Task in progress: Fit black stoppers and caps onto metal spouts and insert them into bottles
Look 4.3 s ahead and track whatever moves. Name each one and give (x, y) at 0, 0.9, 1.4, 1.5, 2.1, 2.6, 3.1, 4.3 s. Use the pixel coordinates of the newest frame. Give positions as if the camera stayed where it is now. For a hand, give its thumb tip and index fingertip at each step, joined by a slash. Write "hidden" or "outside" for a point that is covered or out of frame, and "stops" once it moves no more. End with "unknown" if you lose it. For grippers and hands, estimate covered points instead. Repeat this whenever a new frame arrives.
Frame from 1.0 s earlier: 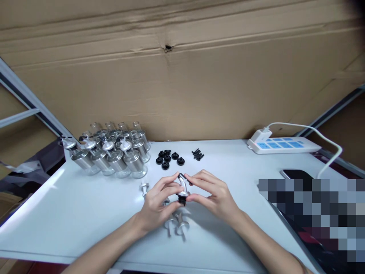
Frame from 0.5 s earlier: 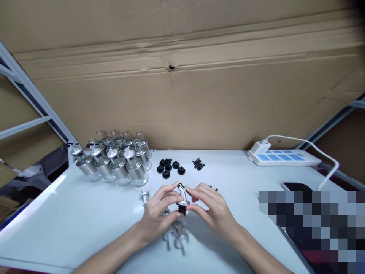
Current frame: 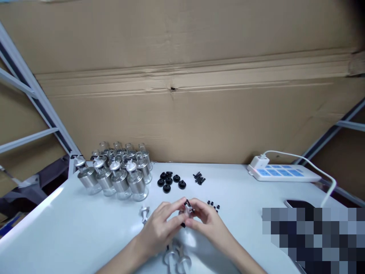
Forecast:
metal spout with black stopper and flip cap: (187, 212) (194, 201) (194, 204) (195, 204) (215, 192) (214, 196) (220, 192) (206, 202)
glass bottle with steel sleeve: (144, 170) (144, 170) (142, 174) (141, 172) (193, 221) (196, 229) (197, 226) (203, 234)
left hand: (179, 222)/(187, 216) (145, 162)/(148, 154) (142, 161)/(141, 157) (142, 158)/(140, 154) (195, 201)/(186, 188) (205, 223)/(197, 205) (208, 223)/(200, 203) (204, 199)/(207, 227)
right hand: (182, 219)/(181, 210) (191, 208)/(191, 203) (192, 212)/(193, 204) (193, 211)/(195, 203) (210, 199)/(212, 191) (209, 201)/(211, 192) (213, 199)/(213, 190) (209, 201)/(199, 198)

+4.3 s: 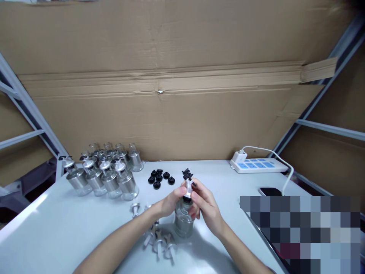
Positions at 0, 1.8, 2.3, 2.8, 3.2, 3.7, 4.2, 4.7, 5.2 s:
metal spout with black stopper and flip cap: (188, 191) (188, 199) (188, 198) (189, 197) (191, 196) (191, 196) (195, 199) (192, 200) (193, 186)
glass bottle with steel sleeve: (184, 218) (185, 223) (185, 222) (186, 221) (188, 219) (189, 219) (192, 222) (191, 223) (188, 209)
right hand: (190, 190)/(183, 189) (192, 199)/(185, 200) (192, 201)/(185, 192) (192, 201)/(182, 190) (195, 197)/(184, 190) (197, 197)/(186, 186) (198, 207)/(193, 197) (187, 202)/(193, 197) (186, 188)/(196, 186)

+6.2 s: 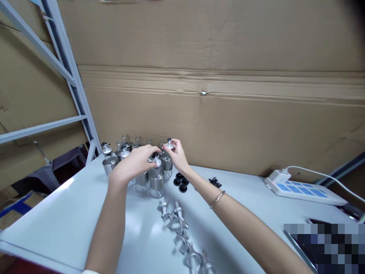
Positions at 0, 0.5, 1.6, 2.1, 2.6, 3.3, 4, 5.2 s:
curved metal spout: (206, 267) (206, 267) (203, 256) (198, 231) (197, 229) (211, 214) (212, 217) (220, 229)
bunch of metal spouts: (179, 228) (179, 228) (182, 236) (188, 228) (186, 226) (188, 218) (190, 208) (190, 208)
left hand: (157, 161)/(161, 153) (156, 160)/(160, 159) (191, 260)/(192, 210) (194, 220)/(196, 221) (187, 208)/(192, 205) (220, 234)/(214, 202) (218, 229)/(216, 219) (227, 243)/(228, 231)
right hand: (164, 146)/(169, 142) (160, 150)/(161, 145) outside/(207, 257) (201, 240)/(199, 230) (206, 226)/(198, 227) (222, 214)/(219, 216) (225, 222)/(222, 217) (244, 211)/(238, 211)

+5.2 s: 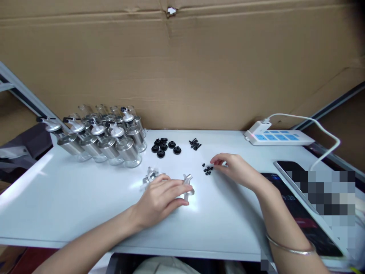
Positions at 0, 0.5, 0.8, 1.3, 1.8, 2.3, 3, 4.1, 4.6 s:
curved metal spout: (188, 187) (188, 188) (187, 186) (187, 186) (187, 186) (189, 188) (191, 191) (189, 180) (192, 178)
small black spout cap: (212, 167) (211, 167) (214, 160) (196, 168) (192, 174) (195, 176) (198, 183) (198, 171) (201, 168)
left hand: (188, 201)/(191, 190) (188, 202)/(192, 191) (187, 201)/(191, 189) (186, 200)/(191, 189) (186, 201)/(192, 189) (186, 201)/(192, 190) (189, 206)/(194, 197) (182, 194)/(185, 173) (160, 155)/(163, 148)
right hand: (217, 165)/(211, 166) (215, 169)/(212, 171) (214, 161)/(215, 164) (195, 170)/(195, 169) (192, 175)/(189, 175) (199, 169)/(187, 173) (197, 181)/(194, 182) (191, 173)/(196, 176) (194, 170)/(197, 172)

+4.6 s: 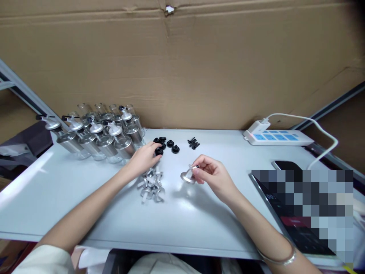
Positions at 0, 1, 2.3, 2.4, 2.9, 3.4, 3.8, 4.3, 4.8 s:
curved metal spout: (188, 176) (200, 168) (186, 169) (186, 171) (185, 177) (184, 179) (189, 170) (182, 173) (182, 173)
black ribbed stopper: (159, 151) (183, 177) (176, 168) (177, 171) (178, 177) (177, 179) (187, 169) (182, 173) (181, 173)
left hand: (159, 154)/(162, 147) (180, 181)/(179, 174) (174, 175)/(175, 166) (175, 176)/(177, 167) (177, 180)/(179, 175) (179, 183)/(181, 179) (177, 176)/(177, 164) (180, 178)/(177, 170) (180, 178)/(178, 171)
right hand: (190, 168)/(193, 170) (205, 162)/(210, 166) (187, 172)/(188, 170) (187, 172)/(187, 170) (185, 179)/(189, 179) (184, 180)/(188, 181) (190, 167)/(186, 168) (187, 165)/(181, 165) (180, 179)/(179, 170)

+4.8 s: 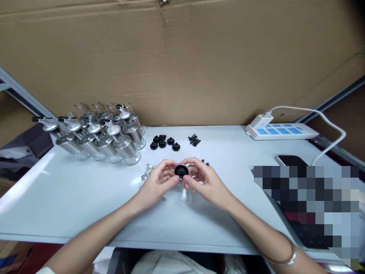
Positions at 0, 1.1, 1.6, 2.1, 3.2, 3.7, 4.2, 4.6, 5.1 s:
small black spout cap: hidden hidden hidden hidden (185, 157) (181, 157) (170, 157) (174, 156) (175, 158)
black ribbed stopper: (181, 171) (179, 181) (180, 178) (181, 178) (183, 177) (182, 178) (178, 176) stops
left hand: (180, 176)/(178, 169) (178, 189)/(172, 180) (179, 184)/(175, 177) (180, 179)/(178, 175) (178, 179)/(185, 168) (178, 181)/(183, 162) (177, 179)/(179, 167) (177, 179)/(182, 165) (182, 185)/(185, 168)
right hand: (181, 178)/(180, 168) (182, 189)/(181, 181) (182, 186)/(181, 177) (181, 177)/(183, 176) (180, 184)/(188, 173) (182, 183)/(186, 173) (181, 181)/(179, 168) (181, 184)/(181, 170) (185, 176)/(182, 173)

